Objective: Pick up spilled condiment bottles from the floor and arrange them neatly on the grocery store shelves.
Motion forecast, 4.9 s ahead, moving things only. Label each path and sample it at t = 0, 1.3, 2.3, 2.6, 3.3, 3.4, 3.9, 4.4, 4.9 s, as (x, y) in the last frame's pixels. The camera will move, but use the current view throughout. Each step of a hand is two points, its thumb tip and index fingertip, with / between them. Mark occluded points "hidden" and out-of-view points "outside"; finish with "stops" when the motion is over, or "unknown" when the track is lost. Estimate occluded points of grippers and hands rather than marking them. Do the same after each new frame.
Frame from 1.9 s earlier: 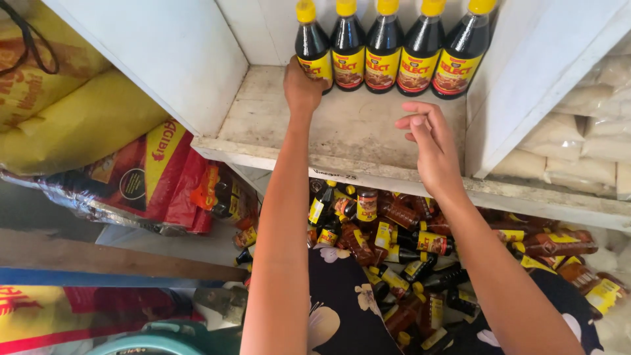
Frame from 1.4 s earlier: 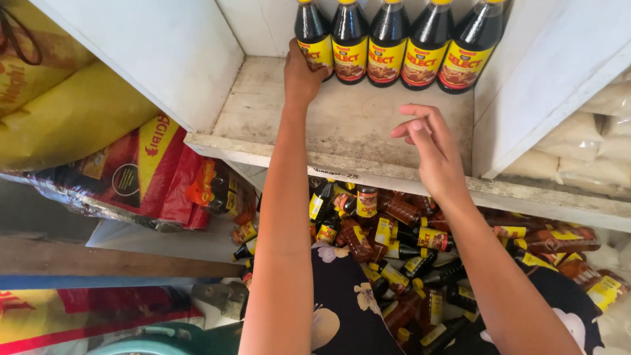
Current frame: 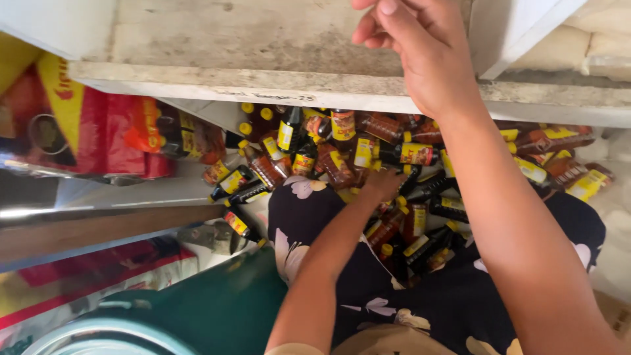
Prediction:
dark Select sauce bottle with yellow cap: (430, 187) (306, 35) outside outside outside outside outside outside outside
left hand: (393, 192)/(404, 177) outside outside outside outside outside outside outside outside
right hand: (383, 7)/(361, 4) outside outside outside outside outside outside outside outside

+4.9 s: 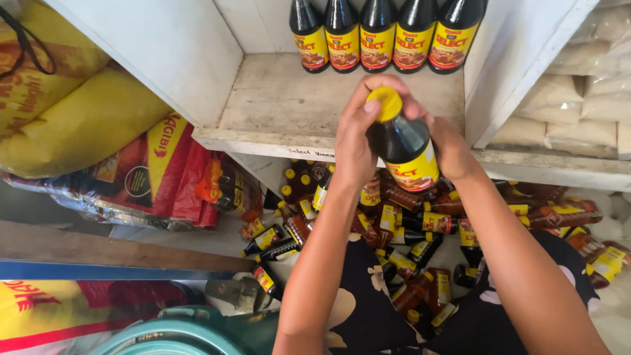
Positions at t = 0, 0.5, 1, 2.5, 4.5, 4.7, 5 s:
dark Select sauce bottle with yellow cap: (403, 144) (400, 150) (399, 124) (282, 48) hidden hidden hidden
left hand: (373, 106)/(407, 86) (341, 90)/(392, 70) (426, 152)/(384, 119) (300, 75)/(271, 44) unknown
right hand: (421, 114)/(398, 142) (426, 122)/(404, 138) (436, 122)/(401, 119) (419, 120)/(394, 113) (426, 123)/(397, 112) (424, 126)/(400, 125) (410, 131)/(388, 132)

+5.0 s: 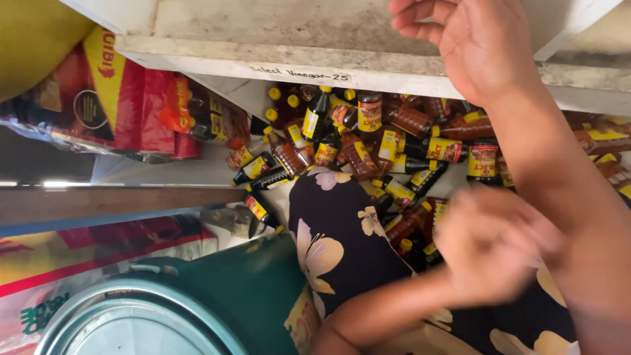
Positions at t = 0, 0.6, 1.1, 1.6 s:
left hand: (538, 227)/(520, 237) (351, 130)/(345, 118) (331, 133)/(305, 115) (356, 118)/(332, 111)
right hand: outside outside/(381, 9) outside outside

